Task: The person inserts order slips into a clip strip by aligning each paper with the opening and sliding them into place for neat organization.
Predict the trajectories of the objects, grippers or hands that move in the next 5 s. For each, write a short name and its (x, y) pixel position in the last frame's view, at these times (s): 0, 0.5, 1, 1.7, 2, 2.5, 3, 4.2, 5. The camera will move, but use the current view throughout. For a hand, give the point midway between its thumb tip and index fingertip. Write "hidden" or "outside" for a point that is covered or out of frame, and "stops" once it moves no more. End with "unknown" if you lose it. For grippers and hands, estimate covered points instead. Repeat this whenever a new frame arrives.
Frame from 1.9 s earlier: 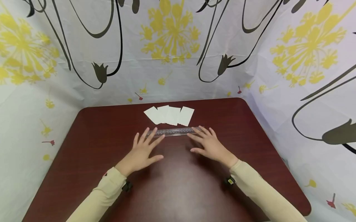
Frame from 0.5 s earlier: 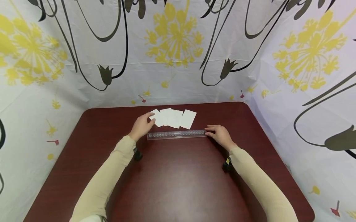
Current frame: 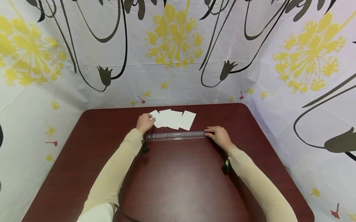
white paper order slip: (156, 119) (155, 119) (154, 118) (155, 118) (154, 119) (155, 119) (156, 119) (149, 115) (140, 133)
left hand: (156, 117) (154, 120) (154, 120) (156, 121) (153, 122) (153, 122) (152, 120) (147, 117) (136, 136)

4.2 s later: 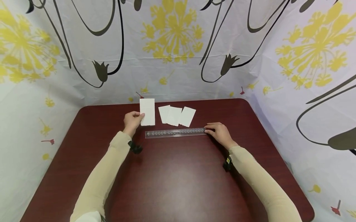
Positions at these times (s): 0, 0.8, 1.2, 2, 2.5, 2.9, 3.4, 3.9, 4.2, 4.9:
white paper order slip: (147, 112) (138, 131) (135, 140) (137, 146) (138, 146) (140, 146) (141, 145) stops
left hand: (146, 114) (134, 134) (131, 142) (133, 148) (134, 148) (136, 148) (137, 147) stops

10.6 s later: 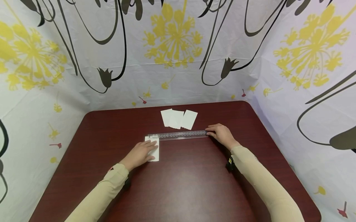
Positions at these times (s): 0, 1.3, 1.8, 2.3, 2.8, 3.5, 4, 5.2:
white paper order slip: (152, 149) (155, 148) (156, 148) (158, 148) (159, 148) (161, 148) (163, 148) (164, 147)
left hand: (159, 152) (162, 152) (164, 152) stops

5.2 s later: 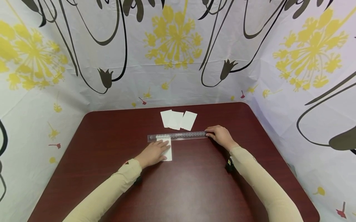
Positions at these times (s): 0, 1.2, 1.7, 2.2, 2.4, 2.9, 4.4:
white paper order slip: (164, 148) (168, 148) (168, 147) (168, 148) (169, 148) hidden (173, 147)

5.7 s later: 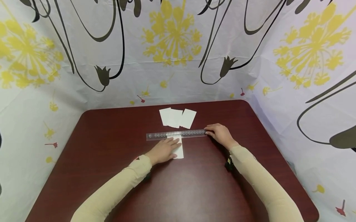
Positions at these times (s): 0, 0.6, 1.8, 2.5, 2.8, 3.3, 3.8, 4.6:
white paper order slip: (175, 146) (175, 146) hidden hidden hidden hidden hidden (185, 145)

